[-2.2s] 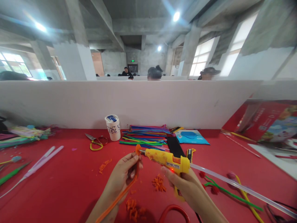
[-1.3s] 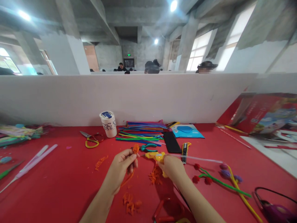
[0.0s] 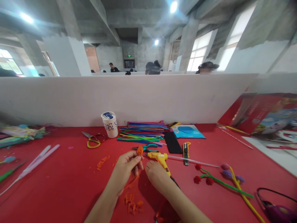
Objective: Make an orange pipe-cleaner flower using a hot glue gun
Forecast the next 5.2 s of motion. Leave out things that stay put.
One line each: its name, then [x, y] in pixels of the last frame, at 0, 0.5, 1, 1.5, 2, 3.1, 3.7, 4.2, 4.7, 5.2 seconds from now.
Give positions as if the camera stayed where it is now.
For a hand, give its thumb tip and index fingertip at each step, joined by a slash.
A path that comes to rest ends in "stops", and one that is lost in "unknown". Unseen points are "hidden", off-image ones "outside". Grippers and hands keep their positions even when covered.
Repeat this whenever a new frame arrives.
yellow hot glue gun: [159, 157] [159, 157] [159, 157] [159, 157] [159, 157] [159, 157] [159, 157] [159, 157] [159, 157] [168, 136]
orange pipe-cleaner flower with stem: [140, 152] [140, 153] [146, 158] [149, 161] [147, 160] [149, 160] [148, 162] [150, 165] [139, 151] [136, 148]
left hand: [142, 157]/[143, 161] [143, 158]/[144, 162] [148, 163]/[148, 170] [150, 166]/[151, 175] [149, 164]/[149, 174] [149, 166]/[152, 171] [147, 167]/[153, 167] [151, 168]/[153, 174] [142, 157]/[144, 158] [138, 153]/[141, 156]
right hand: [143, 175]/[142, 169] [147, 162]/[145, 160] [154, 161]/[152, 163] [152, 159]/[152, 161] [152, 163]/[147, 158] [153, 164]/[150, 159] [156, 170]/[153, 165] [157, 174]/[152, 172] [161, 159]/[166, 165] [168, 145]/[167, 145]

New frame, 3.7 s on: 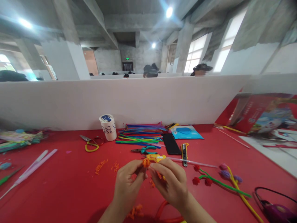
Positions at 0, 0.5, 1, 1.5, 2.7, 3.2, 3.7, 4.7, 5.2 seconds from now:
yellow hot glue gun: [156, 159] [156, 159] [158, 159] [165, 138] [155, 158] [154, 158] [158, 150] [154, 158] [154, 158]
orange pipe-cleaner flower with stem: [146, 164] [148, 167] [137, 154] [134, 151] [130, 150] [131, 150] [127, 148] [137, 154] [144, 159]
left hand: [145, 169]/[151, 169] [148, 170]/[150, 177] [140, 160]/[142, 161] [135, 155]/[139, 158] [132, 153]/[136, 158] [132, 153]/[135, 159] [129, 152]/[132, 157] [139, 159]/[141, 164] [147, 164]/[145, 173]
right hand: [154, 172]/[150, 167] [154, 176]/[150, 174] [160, 161]/[164, 167] [166, 147]/[165, 147] [153, 165]/[156, 173] [154, 164]/[158, 175] [157, 155]/[160, 165] [152, 158]/[149, 159] [152, 163]/[151, 167]

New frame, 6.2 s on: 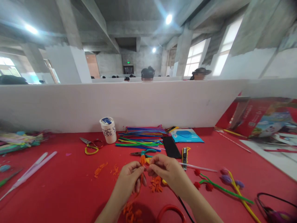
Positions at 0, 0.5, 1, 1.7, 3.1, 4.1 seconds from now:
yellow hot glue gun: [151, 161] [151, 161] [151, 161] [151, 161] [151, 161] [161, 146]
orange pipe-cleaner flower with stem: [142, 162] [144, 161] [141, 160] [145, 164] [138, 158] [133, 154]
left hand: [144, 166]/[144, 174] [146, 168]/[150, 174] [145, 167]/[148, 171] [147, 172]/[148, 179] [139, 164]/[142, 165] [134, 158]/[137, 163]
right hand: [151, 165]/[152, 167] [150, 167]/[152, 164] [153, 163]/[153, 165] [151, 166]/[146, 164] [147, 165]/[145, 168] [165, 154]/[162, 154]

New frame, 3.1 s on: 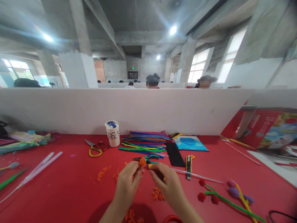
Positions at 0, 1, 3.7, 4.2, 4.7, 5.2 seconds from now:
yellow hot glue gun: [155, 166] [166, 152] [160, 173] [165, 168] [168, 164] [159, 168]
orange pipe-cleaner flower with stem: [142, 163] [138, 159] [138, 159] [137, 159] [135, 158] [138, 160]
left hand: [144, 169]/[146, 170] [139, 163]/[142, 168] [140, 163]/[142, 172] [140, 163]/[142, 171] [137, 161]/[138, 167] [139, 164]/[141, 169]
right hand: [151, 171]/[149, 174] [169, 161]/[166, 160] [160, 180]/[160, 188] unknown

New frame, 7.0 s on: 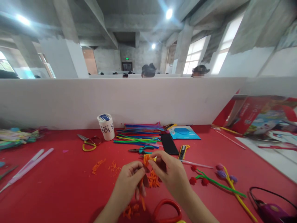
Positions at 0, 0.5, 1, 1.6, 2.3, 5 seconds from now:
yellow hot glue gun: [155, 159] [155, 159] [155, 159] [155, 159] [154, 158] [157, 150]
orange pipe-cleaner flower with stem: [146, 161] [144, 160] [145, 161] [144, 161] [135, 153] [127, 149]
left hand: [147, 168]/[147, 175] [147, 166]/[146, 177] [147, 166]/[146, 176] [148, 166]/[148, 177] [135, 158]/[135, 163] [129, 153]/[129, 158]
right hand: [151, 162]/[151, 162] [150, 165]/[145, 159] [150, 166]/[146, 158] [150, 166]/[146, 161] [155, 159]/[157, 159] [155, 155]/[158, 163]

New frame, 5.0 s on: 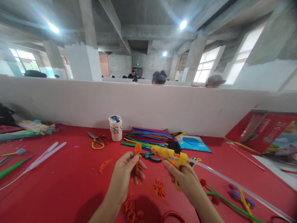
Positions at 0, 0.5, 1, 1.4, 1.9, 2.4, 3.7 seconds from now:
yellow hot glue gun: [171, 155] [159, 164] [166, 166] stops
orange pipe-cleaner flower with stem: [138, 151] [140, 152] [144, 154] [151, 160] [156, 165] [155, 165] [150, 160]
left hand: [139, 155]/[139, 160] [141, 156]/[141, 160] [144, 159]/[144, 165] [151, 165]/[150, 171] [157, 170]/[156, 175] [156, 168]/[156, 180] [152, 166]/[151, 171]
right hand: [164, 161]/[166, 170] [162, 172]/[161, 173] [157, 170]/[152, 170] [170, 165]/[165, 166] [163, 167]/[161, 170] [161, 170]/[158, 163] [167, 163]/[167, 165]

